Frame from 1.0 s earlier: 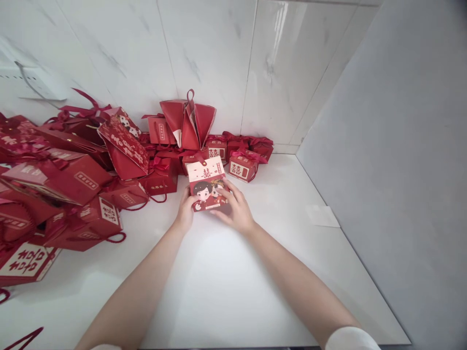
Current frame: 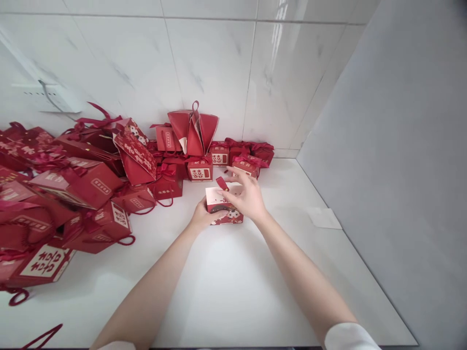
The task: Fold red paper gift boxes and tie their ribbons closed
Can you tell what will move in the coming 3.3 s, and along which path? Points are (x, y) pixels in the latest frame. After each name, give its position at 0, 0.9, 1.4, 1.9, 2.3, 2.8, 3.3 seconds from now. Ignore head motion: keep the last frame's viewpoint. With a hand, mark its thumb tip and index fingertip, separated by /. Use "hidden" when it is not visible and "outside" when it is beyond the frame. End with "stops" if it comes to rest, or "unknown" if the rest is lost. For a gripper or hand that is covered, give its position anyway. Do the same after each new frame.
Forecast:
red gift box with cartoon couple: (225, 206) (227, 206) (227, 206) (236, 207) (211, 187) (217, 197) (219, 216)
left hand: (227, 212)/(221, 197) (228, 212)/(222, 198) (228, 212)/(222, 198) (233, 223)/(228, 201) (201, 193)/(204, 189) (201, 199)/(203, 192) (203, 208)/(213, 205)
right hand: (221, 191)/(227, 168) (236, 182)/(235, 183) (249, 190)/(243, 188) (251, 193)/(249, 185) (259, 184)/(257, 182) (254, 174)/(251, 171) (243, 200)/(239, 192)

